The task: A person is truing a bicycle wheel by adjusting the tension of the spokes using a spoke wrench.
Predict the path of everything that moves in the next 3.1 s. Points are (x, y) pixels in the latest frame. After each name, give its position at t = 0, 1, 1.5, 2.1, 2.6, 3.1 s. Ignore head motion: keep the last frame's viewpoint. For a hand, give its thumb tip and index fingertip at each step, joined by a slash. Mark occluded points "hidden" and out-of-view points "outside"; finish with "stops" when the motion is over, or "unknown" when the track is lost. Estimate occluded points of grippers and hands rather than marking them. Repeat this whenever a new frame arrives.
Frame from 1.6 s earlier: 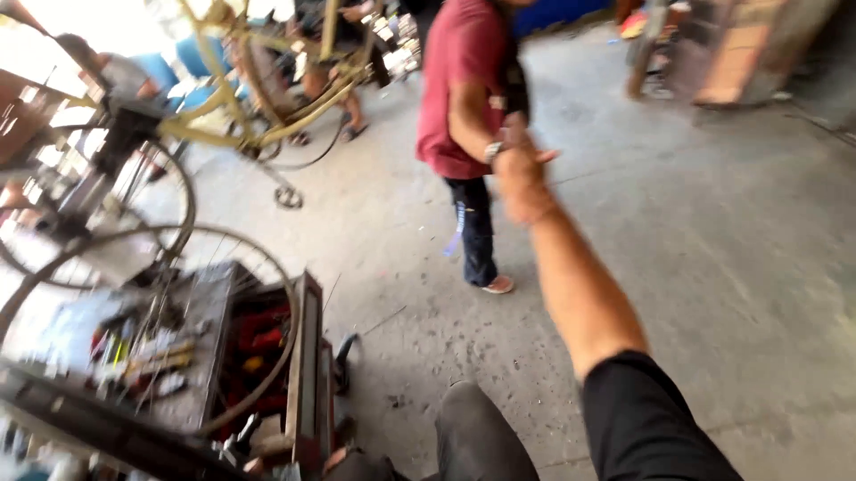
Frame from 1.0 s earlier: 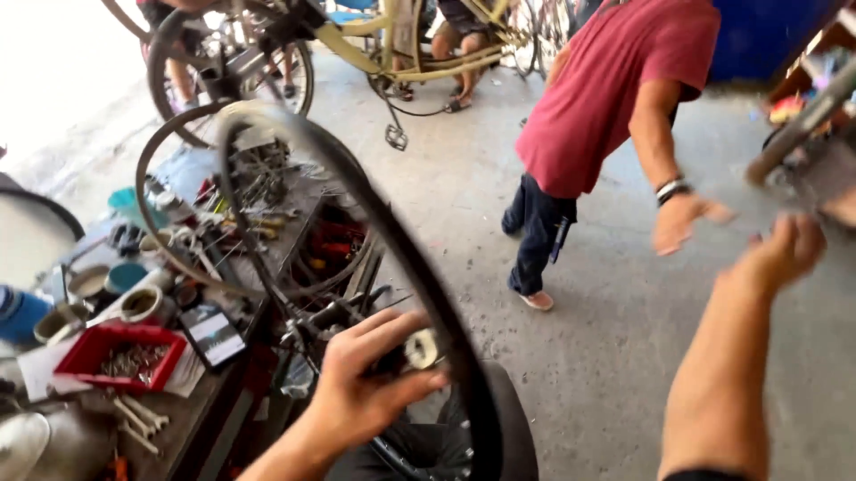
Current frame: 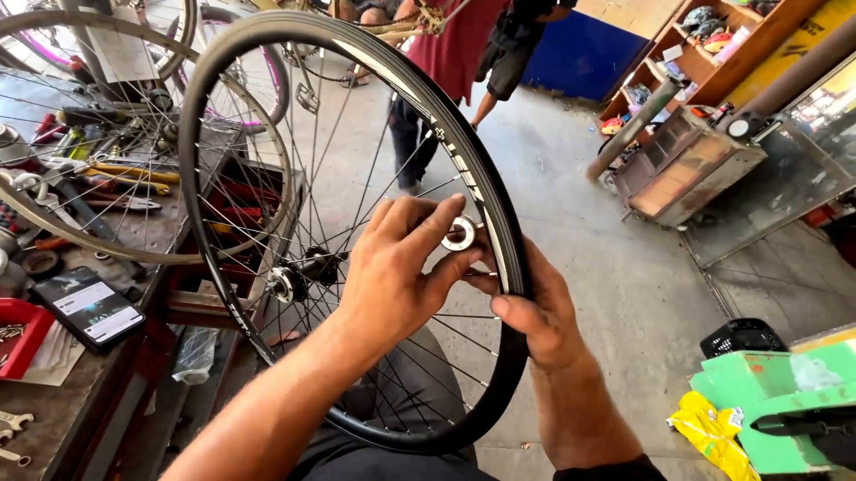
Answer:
black bicycle wheel: (314, 271) (296, 275) (286, 273) (300, 275) (337, 276) (338, 288)
round silver spoke wrench: (459, 234) (444, 226) (441, 229) (441, 240) (481, 256) (468, 228)
left hand: (476, 247)/(461, 198) (452, 241)/(440, 208) (445, 200)/(415, 258) (443, 212)/(451, 213) (501, 267)/(495, 227) (486, 239)/(460, 195)
right hand: (495, 304)/(488, 231) (470, 308)/(476, 203) (475, 306)/(465, 222) (474, 311)/(468, 239) (488, 226)/(468, 150) (508, 294)/(497, 196)

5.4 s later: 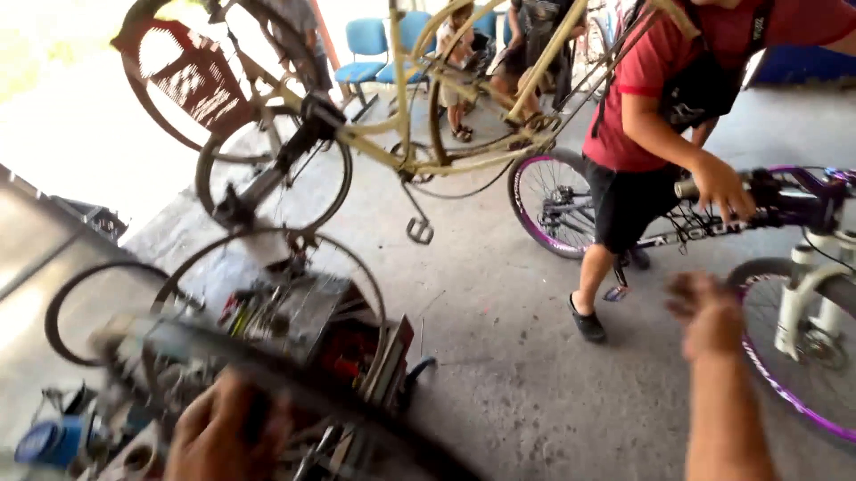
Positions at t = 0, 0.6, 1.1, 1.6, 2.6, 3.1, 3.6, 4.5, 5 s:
black bicycle wheel: (288, 414) outside outside outside outside outside outside outside hidden
left hand: (283, 414)/(257, 364) outside outside outside outside outside outside outside unknown
right hand: (704, 275)/(684, 274) outside outside outside outside outside outside outside/(349, 460) (574, 171)/(585, 171)

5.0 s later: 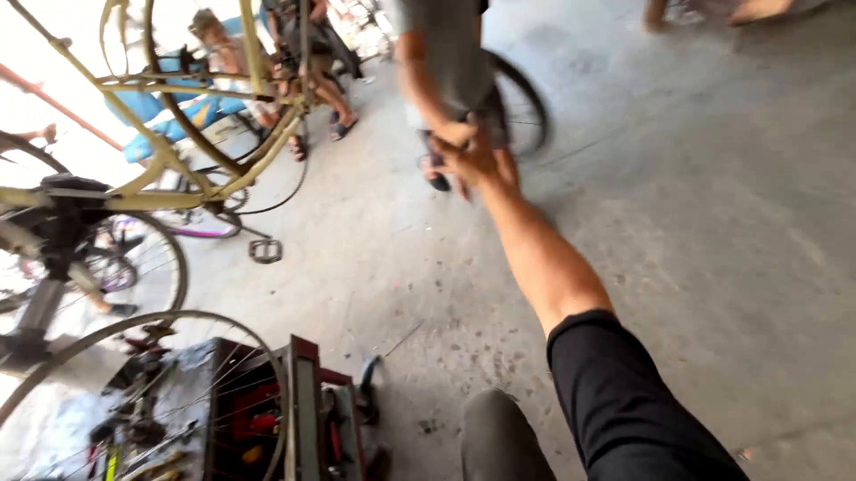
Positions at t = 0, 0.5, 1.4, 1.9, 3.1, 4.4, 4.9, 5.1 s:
right hand: (426, 100)/(439, 96) (487, 52)/(487, 61) outside outside outside outside outside outside

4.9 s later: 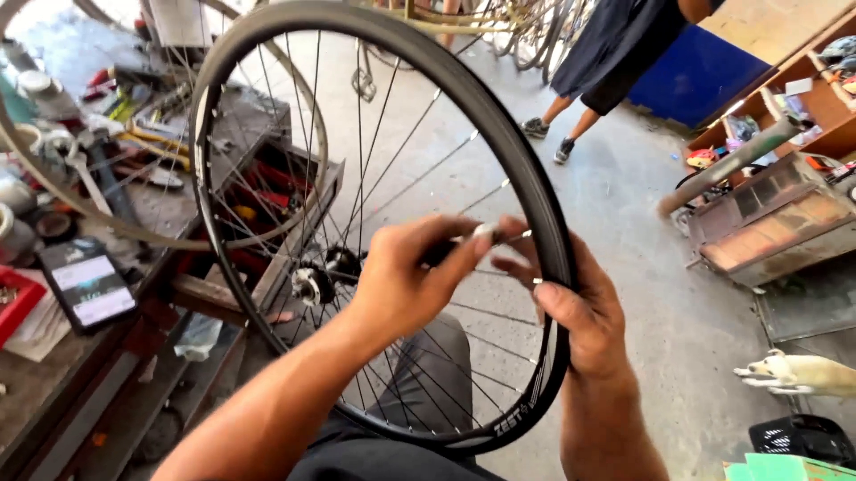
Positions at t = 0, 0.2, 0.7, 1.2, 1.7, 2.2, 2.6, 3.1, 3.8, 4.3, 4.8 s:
black bicycle wheel: (332, 274) (332, 280) (326, 289) (393, 278) (400, 288) (366, 295) (344, 281) (336, 276) (333, 285) (330, 299) (315, 311)
round silver spoke wrench: (487, 235) (460, 218) (460, 188) (510, 246) (520, 244) (532, 255) (524, 274) (532, 263) (505, 293) (512, 260) (515, 270)
left hand: (485, 241)/(484, 229) (477, 239)/(467, 221) (484, 199)/(461, 172) (500, 257)/(502, 230) (533, 260)/(526, 215) (530, 253)/(528, 240) (536, 257)/(534, 268) (539, 253)/(541, 241) (526, 315)/(508, 265) (535, 281)/(512, 230) (503, 296)/(520, 263)
right hand: (541, 291)/(537, 219) (543, 309)/(540, 236) (536, 344)/(531, 268) (556, 337)/(558, 231) (546, 287)/(541, 225) (554, 296)/(553, 235) (556, 316)/(549, 260) (561, 305)/(556, 259) (556, 296)/(547, 222) (548, 317)/(564, 229) (572, 302)/(549, 246)

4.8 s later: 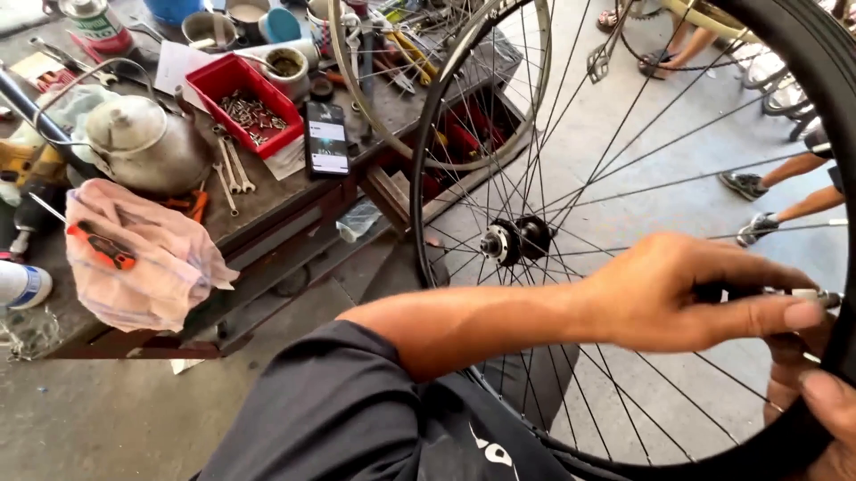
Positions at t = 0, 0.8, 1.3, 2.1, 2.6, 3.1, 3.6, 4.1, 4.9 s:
black bicycle wheel: (516, 240) (567, 218) (567, 216) (711, 296) (571, 282) (570, 279) (576, 285) (644, 267) (716, 287)
round silver spoke wrench: (812, 302) (816, 259) (759, 218) (700, 175) (564, 211) (566, 204) (573, 205) (665, 177) outside
left hand: (792, 319)/(807, 299) (807, 296)/(796, 264) (751, 183)/(745, 157) (717, 182)/(691, 182) (577, 211)/(561, 218) (580, 202)/(563, 211) (587, 202)/(570, 212) (666, 181)/(662, 187) outside
right hand: (814, 376)/(809, 304) (839, 349)/(843, 258) (847, 320)/(804, 184) (756, 383)/(678, 356) (602, 313)/(571, 343) (589, 318)/(575, 331) (583, 322)/(590, 336) outside/(799, 324) outside

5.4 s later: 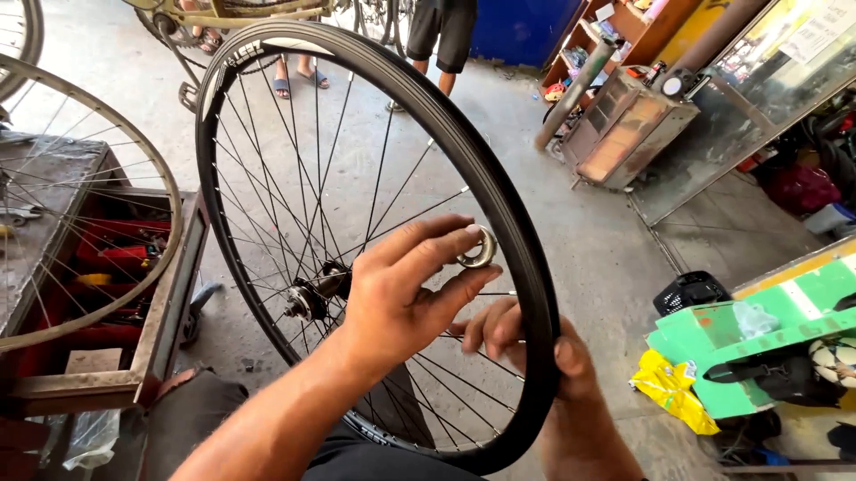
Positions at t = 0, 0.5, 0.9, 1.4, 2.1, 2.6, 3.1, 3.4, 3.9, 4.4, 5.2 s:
black bicycle wheel: (324, 289) (333, 284) (312, 288) (310, 284) (331, 283) (333, 278) (325, 278) (318, 279) (300, 274) (320, 274) (325, 275)
round silver spoke wrench: (475, 246) (499, 245) (483, 238) (489, 236) (516, 262) (488, 244) (483, 243) (483, 240) (464, 243) (504, 267) (480, 219)
left hand: (493, 271)/(478, 238) (511, 271)/(498, 227) (484, 223)/(483, 207) (482, 246)/(486, 219) (529, 284)/(525, 237) (512, 260)/(487, 225) (500, 259)/(484, 226) (474, 227)/(478, 215) (457, 238)/(451, 217) (517, 292)/(508, 239) (491, 238)/(479, 188)
right hand: (560, 345)/(498, 345) (540, 321)/(528, 210) (522, 311)/(507, 242) (523, 306)/(510, 246) (527, 223)/(490, 158) (527, 294)/(509, 230) (520, 296)/(503, 222) (511, 299)/(499, 222) (486, 292)/(492, 225) (504, 217)/(473, 159) (520, 259)/(496, 196)

